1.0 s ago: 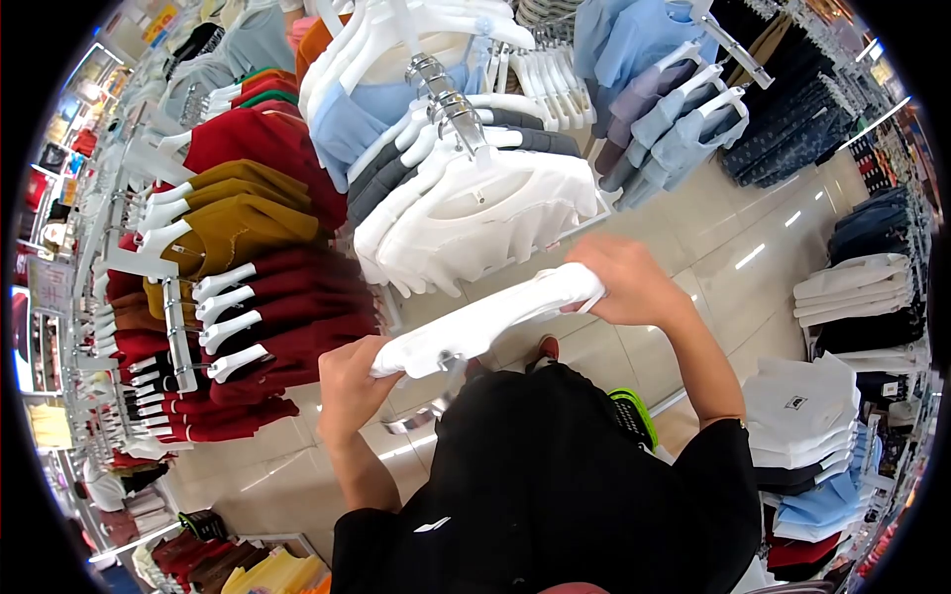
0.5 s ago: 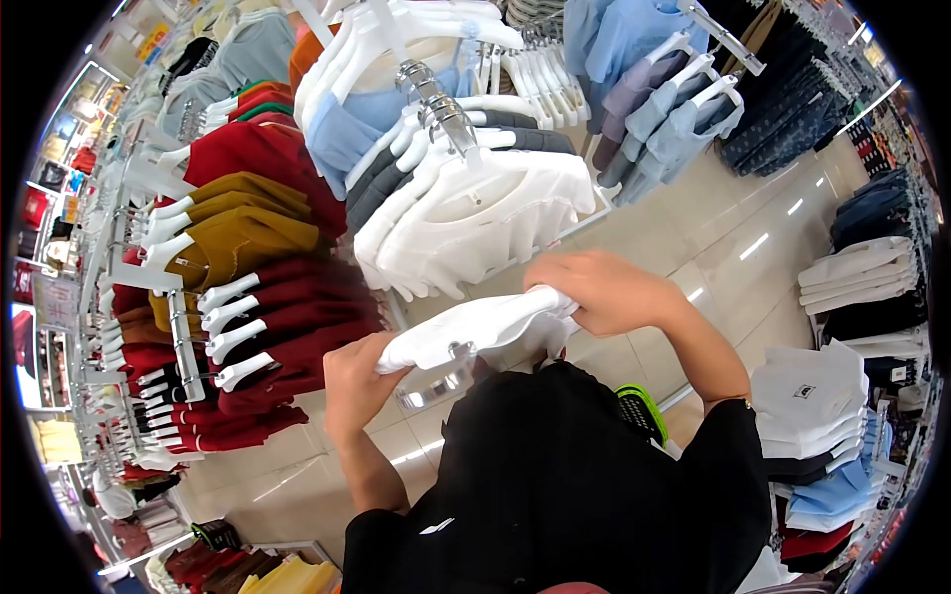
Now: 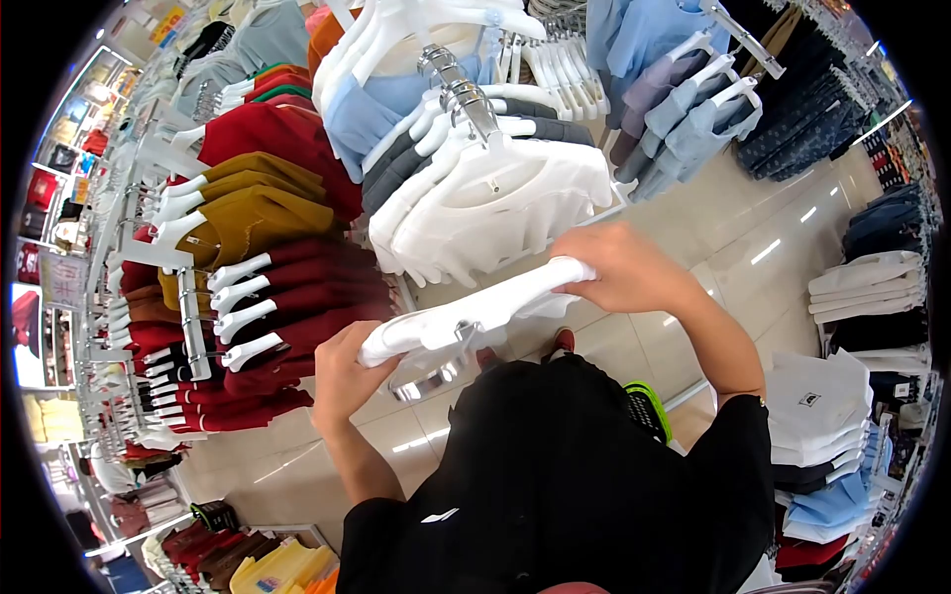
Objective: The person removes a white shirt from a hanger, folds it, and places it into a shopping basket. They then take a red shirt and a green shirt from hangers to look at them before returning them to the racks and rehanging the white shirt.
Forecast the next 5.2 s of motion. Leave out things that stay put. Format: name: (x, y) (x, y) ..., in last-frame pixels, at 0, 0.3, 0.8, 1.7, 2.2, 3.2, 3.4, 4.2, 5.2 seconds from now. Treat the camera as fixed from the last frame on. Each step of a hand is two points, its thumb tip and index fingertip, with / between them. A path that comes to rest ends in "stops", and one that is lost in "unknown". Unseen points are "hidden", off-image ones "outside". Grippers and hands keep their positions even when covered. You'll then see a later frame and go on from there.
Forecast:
white shirt on a white hanger: (475, 312) (479, 300) (480, 284) (506, 231) (499, 225) (503, 216) (525, 212) stops
left hand: (399, 351)/(388, 328) (398, 337)/(389, 311) (407, 317)/(399, 294) (465, 235)/(446, 220) (455, 230)/(436, 213) (458, 223)/(440, 199) (467, 221)/(449, 202) (518, 342)/(511, 349) (597, 260)/(590, 263)
right hand: (559, 290)/(560, 268) (557, 284)/(560, 259) (541, 268)/(548, 246) (549, 201)/(560, 185) (526, 196)/(534, 175) (572, 193)/(583, 160) (627, 195)/(645, 173) (639, 360)/(637, 367) (709, 272)/(707, 280)

